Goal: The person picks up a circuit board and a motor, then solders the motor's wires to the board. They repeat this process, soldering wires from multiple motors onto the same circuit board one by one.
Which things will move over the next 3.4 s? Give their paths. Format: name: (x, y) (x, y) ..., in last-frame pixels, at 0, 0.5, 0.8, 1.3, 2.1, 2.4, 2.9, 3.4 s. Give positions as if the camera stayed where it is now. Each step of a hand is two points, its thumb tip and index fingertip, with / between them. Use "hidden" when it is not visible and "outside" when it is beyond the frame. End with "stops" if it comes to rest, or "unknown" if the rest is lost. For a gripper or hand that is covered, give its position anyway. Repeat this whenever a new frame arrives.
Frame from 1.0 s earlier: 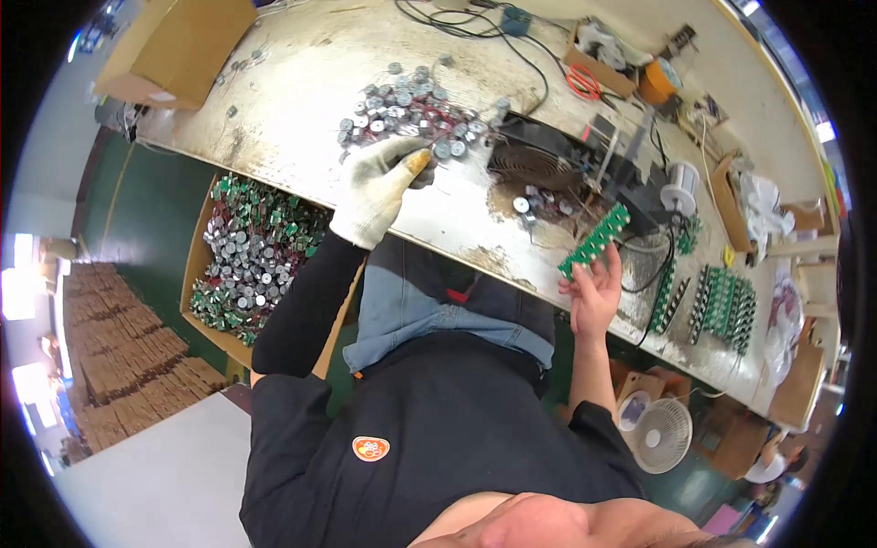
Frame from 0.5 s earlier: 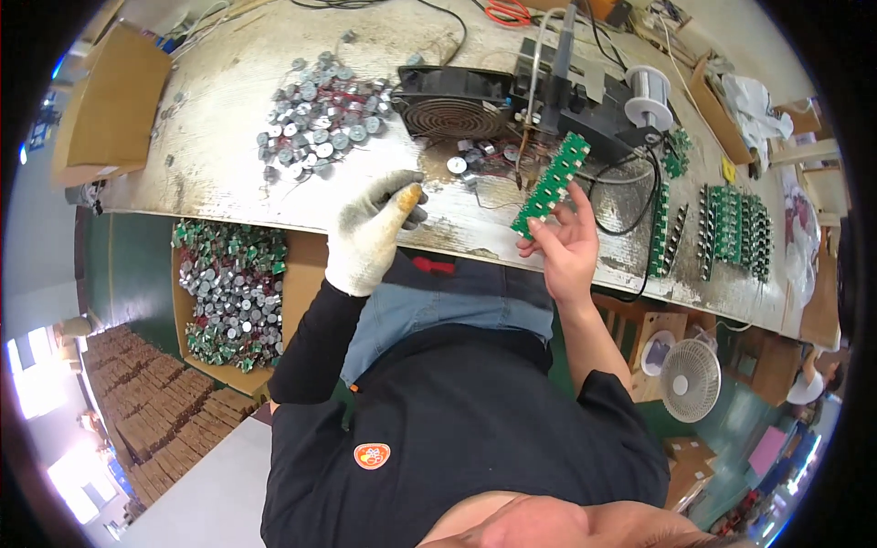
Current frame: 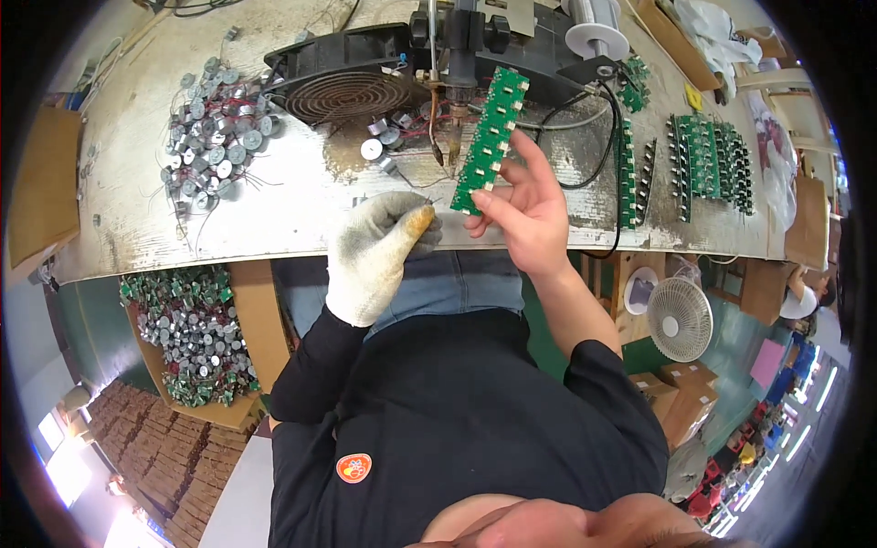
green circuit board strip: (491, 141) (497, 130) (504, 126) (502, 128) (499, 132) (500, 131) (498, 133) (508, 175)
left hand: (424, 214)/(431, 214) (432, 198)/(441, 203) (432, 190)/(441, 193) (434, 190)/(443, 196) (427, 186)/(436, 194) (428, 184)/(439, 192) (426, 185)/(435, 194) (431, 255)/(420, 231)
right hand: (482, 198)/(505, 129) (482, 186)/(512, 118) (485, 183)/(519, 113) unknown

